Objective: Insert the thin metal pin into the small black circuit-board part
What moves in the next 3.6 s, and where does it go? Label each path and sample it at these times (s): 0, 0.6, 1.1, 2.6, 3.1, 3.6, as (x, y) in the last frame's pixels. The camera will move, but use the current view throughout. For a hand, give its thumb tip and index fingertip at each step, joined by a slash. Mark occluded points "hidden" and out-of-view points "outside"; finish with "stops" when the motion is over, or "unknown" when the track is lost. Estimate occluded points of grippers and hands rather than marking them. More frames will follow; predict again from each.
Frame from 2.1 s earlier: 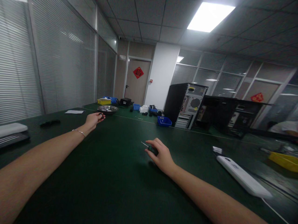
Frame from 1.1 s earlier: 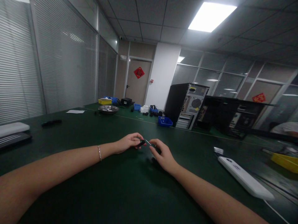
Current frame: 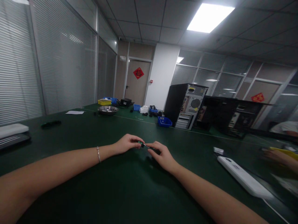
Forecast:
left hand: (141, 146)/(145, 143) (142, 144)/(145, 141) (141, 143)/(145, 137) (143, 146)/(147, 144) stops

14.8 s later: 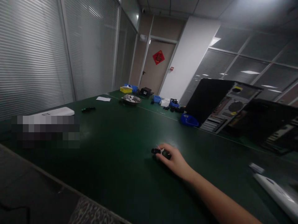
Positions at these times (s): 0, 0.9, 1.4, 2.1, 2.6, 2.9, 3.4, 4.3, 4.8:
green-handled screwdriver: (166, 154) (191, 171) (215, 188) (210, 173) (207, 179) (212, 176) (206, 174) (207, 177) (204, 159)
small black plastic part: (156, 151) (181, 164) (205, 184) (195, 165) (197, 174) (194, 173) (199, 185) (198, 185) (191, 163)
right hand: (159, 155)/(157, 152) (183, 171)/(180, 165) (204, 191)/(203, 183) (199, 172)/(194, 164) (200, 181)/(194, 174) (203, 173)/(198, 169) (198, 171)/(194, 167) (199, 171)/(195, 170) (197, 163)/(191, 154)

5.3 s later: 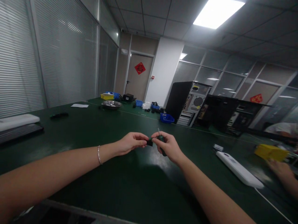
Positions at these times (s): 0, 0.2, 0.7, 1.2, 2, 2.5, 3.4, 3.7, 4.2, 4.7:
green-handled screwdriver: (161, 139) (164, 138) (163, 140) (163, 140) (159, 143) (156, 144) (160, 141) (159, 142) stops
small black plastic part: (149, 142) (146, 139) (145, 141) (144, 142) (146, 144) (143, 139) stops
tiny green circuit board: hidden (154, 137) (154, 140) (153, 140) (150, 143) (146, 141) (153, 137) (150, 137) stops
left hand: (147, 143)/(149, 140) (144, 142)/(146, 135) (144, 146)/(146, 137) (143, 147)/(145, 140) (145, 148)/(147, 141) (143, 144)/(143, 137) (143, 145)/(145, 138) (144, 144)/(147, 137) (147, 145)/(149, 136) (147, 149)/(147, 136)
right hand: (153, 139)/(152, 138) (156, 138)/(155, 136) (155, 140)/(155, 137) (154, 141)/(154, 139) (151, 143)/(151, 143) (148, 144)/(146, 144) (153, 137)/(152, 133) (150, 139)/(150, 135) stops

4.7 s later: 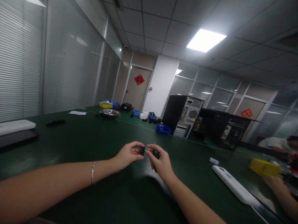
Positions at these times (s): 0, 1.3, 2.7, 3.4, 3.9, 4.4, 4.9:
green-handled screwdriver: (156, 154) (153, 157) (152, 159) (155, 158) (154, 160) (155, 147) (152, 159)
small black plastic part: (142, 151) (141, 151) (142, 153) (126, 128) (95, 120) (131, 135) (138, 152)
left hand: (145, 160)/(145, 147) (144, 160)/(144, 147) (145, 160)/(144, 150) (126, 129)/(126, 127) (95, 119)/(97, 118) (136, 137)/(137, 136) (140, 156)/(143, 153)
right hand: (147, 151)/(147, 148) (145, 155)/(143, 150) (145, 157)/(142, 152) (149, 156)/(147, 148) (148, 159)/(144, 155) (153, 145)/(151, 140) (146, 160)/(143, 152)

